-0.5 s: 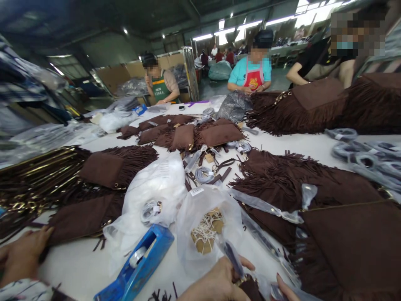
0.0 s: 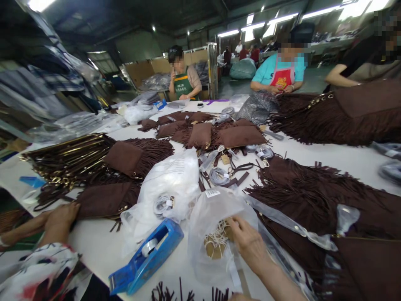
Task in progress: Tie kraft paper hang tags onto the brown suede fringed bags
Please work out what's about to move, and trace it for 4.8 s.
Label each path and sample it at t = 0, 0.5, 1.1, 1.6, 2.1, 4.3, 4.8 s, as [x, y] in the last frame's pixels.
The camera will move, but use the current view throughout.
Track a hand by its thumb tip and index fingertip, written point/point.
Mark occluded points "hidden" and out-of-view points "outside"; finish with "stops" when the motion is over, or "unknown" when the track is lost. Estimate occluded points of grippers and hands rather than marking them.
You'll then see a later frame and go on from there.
brown suede fringed bag: outside [195, 298] outside outside outside outside outside
kraft paper hang tag: [229, 232] [253, 241] [268, 263] [300, 289] outside hidden hidden
right hand: [236, 229]/[226, 222] [265, 239]/[264, 245] [284, 270]/[283, 273] [292, 290]/[291, 291] outside/[281, 281] unknown

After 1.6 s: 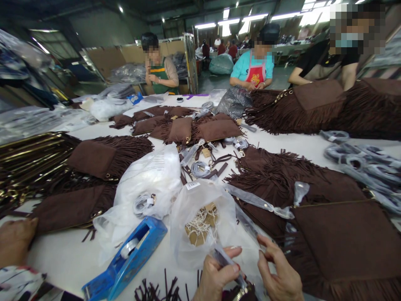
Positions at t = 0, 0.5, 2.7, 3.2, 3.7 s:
brown suede fringed bag: [235, 294] [235, 291] outside outside outside
kraft paper hang tag: [266, 253] [258, 267] hidden hidden [278, 281]
left hand: [238, 267]/[238, 251] [241, 269]/[241, 253] outside/[259, 291] [254, 298]/[258, 289] [254, 299]/[255, 287]
right hand: [260, 256]/[259, 256] [262, 266]/[253, 251] unknown

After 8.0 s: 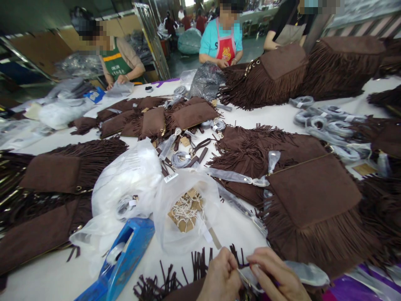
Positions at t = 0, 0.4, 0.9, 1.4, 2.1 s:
brown suede fringed bag: [191, 289] [185, 292] [183, 291] stops
left hand: [235, 276]/[236, 270] [231, 257]/[226, 257] [246, 261]/[241, 266] [242, 260]/[242, 269] [242, 262]/[242, 271]

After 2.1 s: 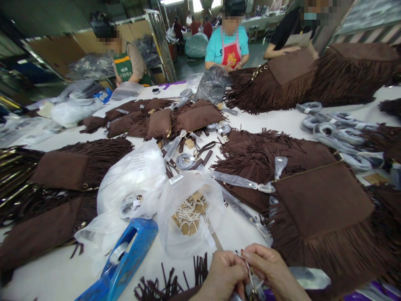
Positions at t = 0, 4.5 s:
left hand: [247, 271]/[248, 280] [239, 266]/[248, 267]

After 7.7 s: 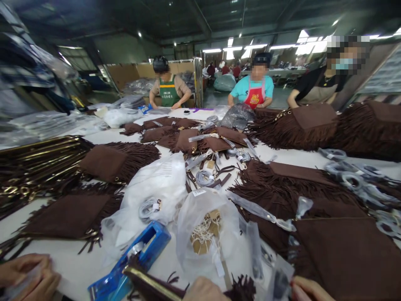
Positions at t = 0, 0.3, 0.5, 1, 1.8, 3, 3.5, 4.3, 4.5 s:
brown suede fringed bag: [169, 290] [168, 290] [168, 290] [189, 285] [189, 285] [189, 285] [189, 285] [199, 298] [197, 300]
kraft paper hang tag: hidden hidden [214, 221] [233, 242] [230, 286] hidden [253, 267] [261, 270] [259, 271]

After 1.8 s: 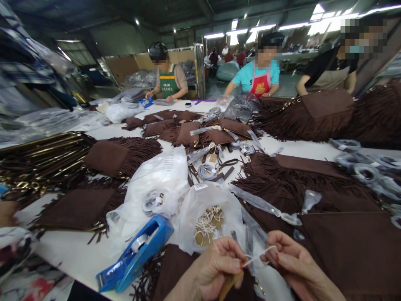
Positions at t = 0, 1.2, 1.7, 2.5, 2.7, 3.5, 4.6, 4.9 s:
brown suede fringed bag: [185, 276] [185, 276] [185, 276] [201, 289] [200, 291] [197, 289] [201, 291] [201, 290]
kraft paper hang tag: [231, 283] hidden [256, 262] [263, 264] [262, 266] [261, 265] [257, 265] [257, 264]
left hand: [243, 270]/[241, 258] [273, 265]/[276, 273] [255, 263]/[254, 253] [251, 289]/[248, 285] [246, 283]/[245, 280] [247, 290]/[246, 282] [243, 286]/[242, 285] [244, 287]/[243, 290]
right hand: [276, 251]/[271, 246] [280, 266]/[277, 252] [278, 255]/[272, 254] [258, 285]/[254, 279] [261, 292]/[257, 284] [257, 290]/[251, 292] [254, 294]/[247, 294] unknown

